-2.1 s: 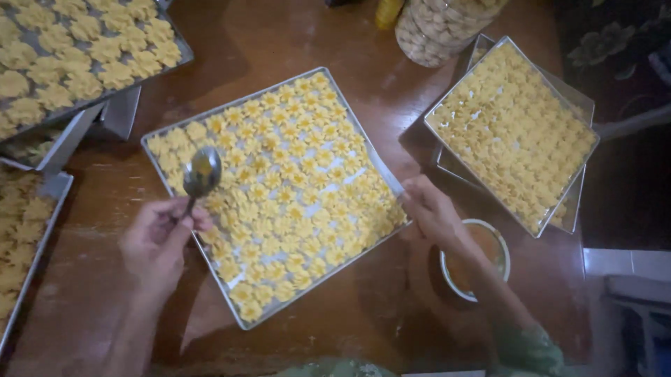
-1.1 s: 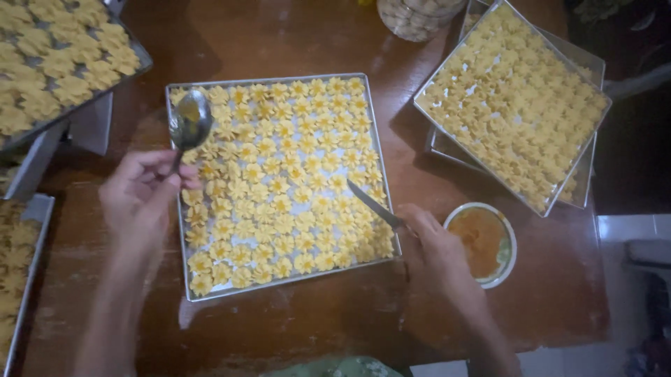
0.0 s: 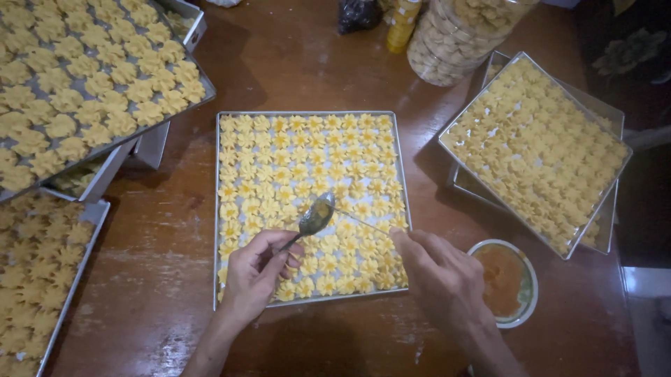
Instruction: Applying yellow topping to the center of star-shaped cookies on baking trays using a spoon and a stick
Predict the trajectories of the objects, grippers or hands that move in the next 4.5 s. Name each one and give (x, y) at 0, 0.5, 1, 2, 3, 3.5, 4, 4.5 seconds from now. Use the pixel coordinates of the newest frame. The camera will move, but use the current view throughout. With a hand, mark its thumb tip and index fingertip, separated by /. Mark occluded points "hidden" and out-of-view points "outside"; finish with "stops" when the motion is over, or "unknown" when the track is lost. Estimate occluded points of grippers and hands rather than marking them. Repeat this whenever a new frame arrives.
metal spoon: (310, 221) (311, 221) (314, 228) (294, 231) (285, 230) stops
small metal knife: (373, 227) (375, 228) (379, 221) (391, 207) (385, 198) stops
left hand: (287, 251)/(296, 239) (287, 251)/(295, 236) (289, 258)/(299, 241) (273, 264)/(278, 246) (266, 264)/(269, 246) stops
right hand: (407, 243)/(396, 235) (412, 243)/(397, 237) (416, 238)/(400, 229) (419, 231)/(407, 216) (413, 207)/(408, 205) stops

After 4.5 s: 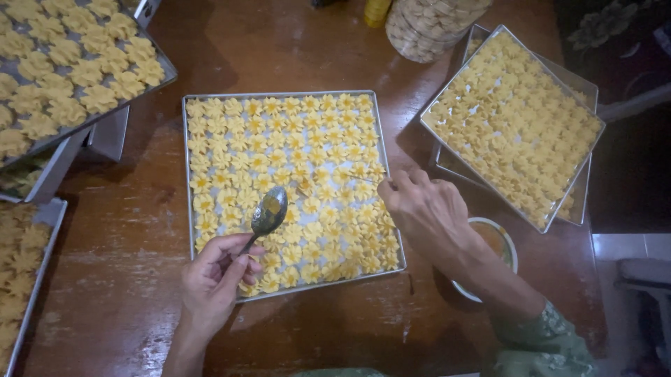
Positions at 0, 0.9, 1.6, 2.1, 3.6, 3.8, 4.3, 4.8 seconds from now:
metal spoon: (265, 220) (202, 192) (220, 190) (262, 196) (272, 202) stops
small metal knife: (371, 180) (404, 186) (387, 193) (352, 217) (331, 201) (327, 200) (334, 203) (335, 202)
square baking tray of star cookies: (288, 192) (292, 188) (305, 184) stops
left hand: (246, 257)/(250, 238) (200, 235)/(194, 212) (218, 230)/(211, 208) (248, 236)/(250, 216) (255, 238)/(259, 222) stops
right hand: (403, 188)/(397, 188) (421, 209)/(419, 198) (410, 216)/(403, 205) (387, 239)/(377, 229) (375, 222)/(354, 206) (374, 222)/(353, 210) (377, 223)/(355, 208) (379, 222)/(356, 207)

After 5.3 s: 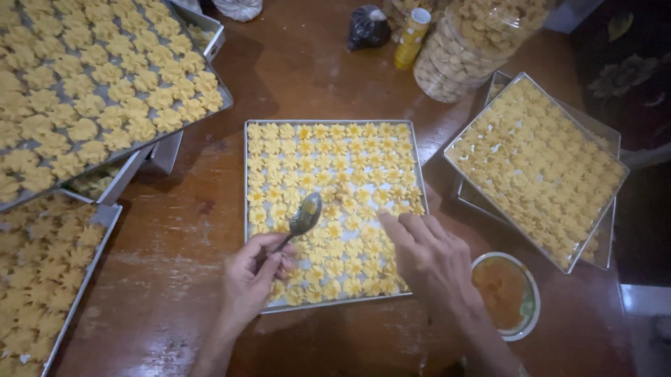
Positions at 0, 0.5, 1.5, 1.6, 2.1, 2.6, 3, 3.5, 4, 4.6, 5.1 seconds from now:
metal spoon: (301, 222) (285, 217) (280, 215) (281, 215) (281, 215) (284, 214) (291, 218) (294, 219) (294, 219) (296, 220) (300, 222)
small metal knife: (369, 208) (358, 179) (349, 168) (348, 166) (349, 168) (348, 208) (340, 223) (343, 222) (347, 218) (347, 221) (354, 218)
left hand: (281, 256)/(286, 238) (268, 250)/(271, 233) (264, 251)/(267, 233) (265, 250)/(266, 233) (263, 250)/(267, 231) (269, 250)/(272, 232) (273, 252)/(278, 236) (276, 253)/(279, 236) (275, 253)/(279, 235) (278, 253)/(282, 235) (279, 254)/(285, 237)
right hand: (404, 229)/(385, 213) (387, 197)/(370, 179) (386, 174)/(363, 169) (390, 168)/(371, 174) (389, 158)/(381, 177) (394, 224)/(370, 209) (397, 243)/(362, 229) (392, 243)/(367, 226) (388, 240)/(371, 222) (393, 241)/(367, 227) (400, 238)/(372, 222)

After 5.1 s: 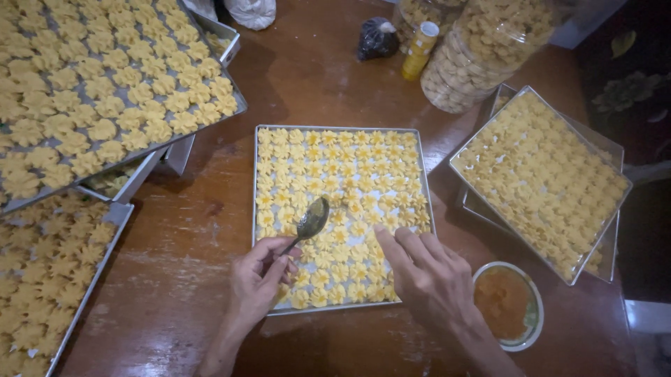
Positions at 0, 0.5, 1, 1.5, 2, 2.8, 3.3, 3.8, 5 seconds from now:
metal spoon: (308, 225) (304, 226) (298, 225) (289, 220) (278, 216) (275, 217) (277, 218) (279, 218) (290, 224)
small metal knife: (364, 222) (383, 198) (388, 174) (384, 184) (387, 213) (348, 235) (345, 235) (351, 238) (339, 224)
left hand: (287, 256)/(293, 240) (283, 259)/(289, 241) (279, 257)/(282, 239) (272, 253)/(274, 237) (265, 252)/(266, 235) (261, 254)/(263, 236) (262, 254)/(265, 237) (262, 254)/(265, 238) (269, 257)/(274, 240)
right hand: (409, 243)/(381, 226) (421, 218)/(400, 204) (425, 198)/(408, 182) (418, 205)/(405, 188) (429, 240)/(405, 221) (390, 261)/(366, 243) (383, 259)/(362, 243) (388, 251)/(372, 253) (387, 247)/(365, 231)

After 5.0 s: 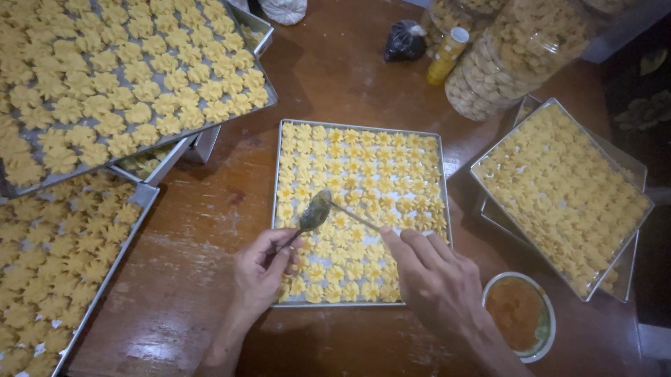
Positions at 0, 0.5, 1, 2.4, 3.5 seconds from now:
small metal knife: (363, 220) (364, 216) (364, 219) (372, 219) (371, 241)
left hand: (288, 248)/(294, 232) (289, 248)/(295, 231) (289, 249)/(296, 231) (290, 248)/(296, 230) (299, 260)/(303, 241)
right hand: (410, 246)/(388, 229) (413, 246)/(391, 225) (411, 249)/(388, 227) (420, 247)/(389, 227) (404, 264)/(396, 247)

